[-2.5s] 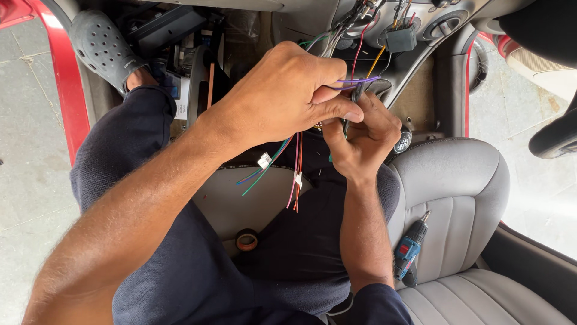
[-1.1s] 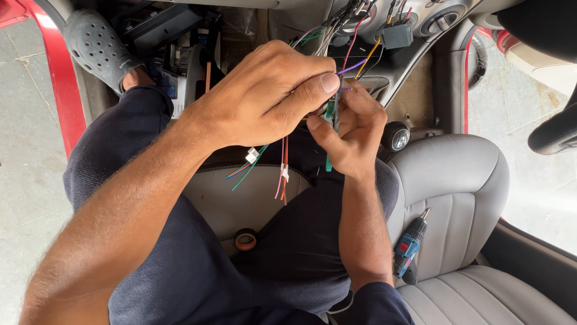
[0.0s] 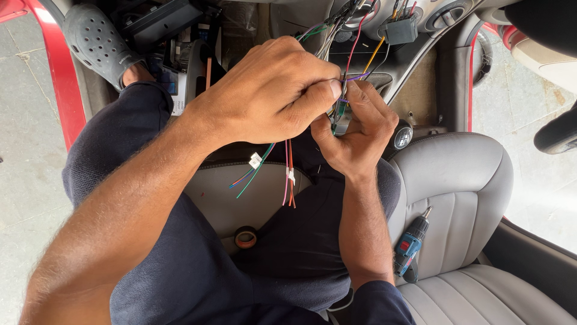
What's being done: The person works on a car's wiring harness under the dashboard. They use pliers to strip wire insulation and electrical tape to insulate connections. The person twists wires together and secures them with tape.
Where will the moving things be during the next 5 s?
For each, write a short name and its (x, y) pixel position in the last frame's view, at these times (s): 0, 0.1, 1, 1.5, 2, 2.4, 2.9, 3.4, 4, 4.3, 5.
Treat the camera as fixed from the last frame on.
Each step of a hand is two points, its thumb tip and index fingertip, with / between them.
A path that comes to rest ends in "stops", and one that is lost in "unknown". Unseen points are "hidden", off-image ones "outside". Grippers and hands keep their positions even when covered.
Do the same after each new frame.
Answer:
green-handled wire stripper pliers: (340, 110) (340, 110) (342, 111) (341, 116) (343, 119) (342, 112) (386, 189) (237, 171) (223, 200) stops
multicoloured wiring harness: (293, 140) (293, 140) (290, 138) (288, 140) (293, 134) (296, 128) (292, 123) (273, 87) (275, 91) (277, 92) (296, 98)
left hand: (332, 85)/(304, 108) (333, 84)/(305, 108) (332, 82)/(304, 106) (332, 97)/(298, 107) (344, 117)/(289, 102) (353, 102)/(298, 93) (334, 101)/(301, 83) (304, 73)/(306, 68) (291, 106)/(297, 94) (289, 94)/(297, 71) (299, 97)/(293, 81)
right hand: (322, 111)/(341, 74) (321, 111)/(338, 74) (322, 102)/(343, 70) (319, 108)/(338, 77) (322, 110)/(344, 80) (324, 105)/(335, 83) (396, 209)/(359, 196) (235, 219)/(219, 185) (330, 61)/(344, 30) (301, 49)/(300, 30) (340, 50)/(331, 39)

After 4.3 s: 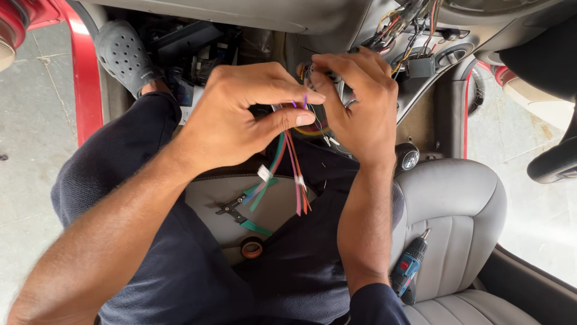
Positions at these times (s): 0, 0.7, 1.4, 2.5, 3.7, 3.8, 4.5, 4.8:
multicoloured wiring harness: (298, 113) (312, 119) (305, 120) (320, 129) (331, 113) (330, 114) (328, 117) (329, 119)
left hand: (311, 116)/(320, 97) (317, 119)/(312, 105) (306, 88)/(304, 85) (331, 114)/(325, 109) (352, 88)/(357, 68) (348, 87)/(352, 72) (352, 89)/(355, 77) (355, 86)/(357, 76)
right hand: (319, 76)/(320, 61) (353, 79)/(346, 69) (361, 90)/(359, 78) (348, 81)/(346, 64) (367, 97)/(380, 83) (367, 94)/(375, 87) (357, 90)/(357, 82) (352, 91)/(357, 83)

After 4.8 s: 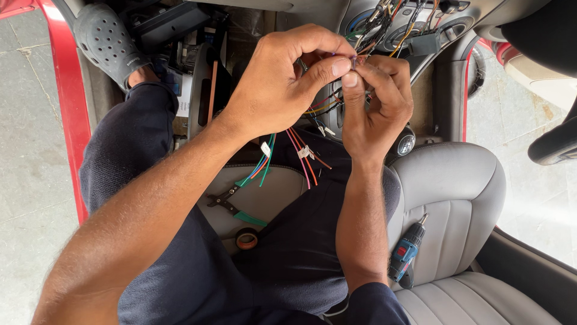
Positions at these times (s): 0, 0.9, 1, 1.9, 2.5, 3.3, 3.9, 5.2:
multicoloured wiring harness: (323, 104) (330, 92) (329, 93) (328, 92) (329, 92) (327, 97) (324, 96) (308, 104)
left hand: (349, 66)/(350, 56) (343, 73)/(338, 65) (344, 74)/(340, 70) (333, 79)/(349, 69) (332, 74)/(350, 69) (336, 84)/(352, 76) (335, 83)/(350, 75) (319, 81)/(331, 57)
right hand: (346, 73)/(352, 64) (339, 83)/(373, 58) (342, 76)/(365, 59) (344, 99)/(364, 91) (349, 96)/(369, 89) (355, 95)/(356, 98) (352, 93)/(356, 90) (316, 82)/(322, 73)

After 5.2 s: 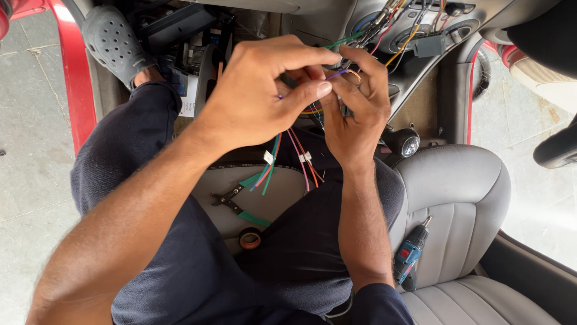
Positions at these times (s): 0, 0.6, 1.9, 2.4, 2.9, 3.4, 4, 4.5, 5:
multicoloured wiring harness: (311, 107) (290, 83) (289, 75) (300, 92) (303, 92) (301, 84) (300, 92) stops
left hand: (323, 84)/(335, 59) (278, 38)/(249, 62) (273, 68)/(269, 66) (290, 77)/(276, 69) (268, 117)/(264, 116) (290, 68)/(298, 60) (313, 70)/(316, 69) (312, 57)/(316, 48) (307, 59)/(315, 52)
right hand: (319, 84)/(326, 76) (358, 83)/(358, 74) (305, 37)/(314, 37) (316, 61)/(326, 63) (314, 70)/(322, 59) (316, 65)/(329, 60) (311, 72)/(333, 65) (302, 69)/(314, 68) (299, 77)/(311, 80)

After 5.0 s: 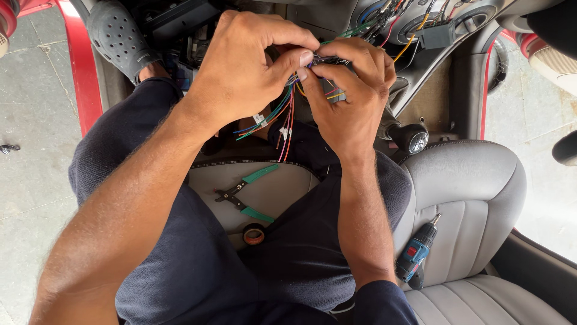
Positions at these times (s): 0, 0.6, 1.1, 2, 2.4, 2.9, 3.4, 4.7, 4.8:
left hand: (309, 51)/(317, 43) (307, 53)/(305, 44) (303, 41)/(310, 27) (300, 65)/(297, 44) (312, 64)/(300, 61) (303, 73)/(301, 51) (312, 62)/(301, 78) (309, 65)/(306, 55) (310, 61)/(306, 55)
right hand: (301, 70)/(314, 73) (303, 70)/(318, 55) (317, 64)/(325, 60) (313, 62)/(323, 58) stops

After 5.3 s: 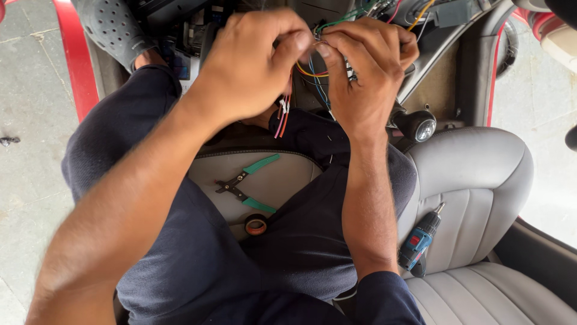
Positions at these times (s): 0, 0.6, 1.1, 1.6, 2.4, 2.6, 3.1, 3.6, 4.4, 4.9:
multicoloured wiring harness: (305, 69) (305, 71) (302, 65) (310, 69) (310, 70) (314, 73) (306, 64) (310, 70) (310, 58) (309, 56)
left hand: (306, 37)/(303, 49) (320, 50)/(306, 47) (300, 25)/(298, 23) (312, 49)/(305, 45) (305, 51)/(303, 47) (320, 48)/(310, 51) (320, 54)/(306, 46) (313, 36)/(313, 55) (304, 34)/(299, 47) (311, 28)/(306, 33)
right hand: (322, 46)/(327, 40) (317, 46)/(324, 43) (316, 46)/(326, 41) (319, 45)/(325, 43) (321, 45)/(328, 42) (318, 49)/(326, 46) (323, 56)/(323, 45) (322, 53)/(326, 46) (321, 53)/(352, 33) (327, 58)/(341, 53)

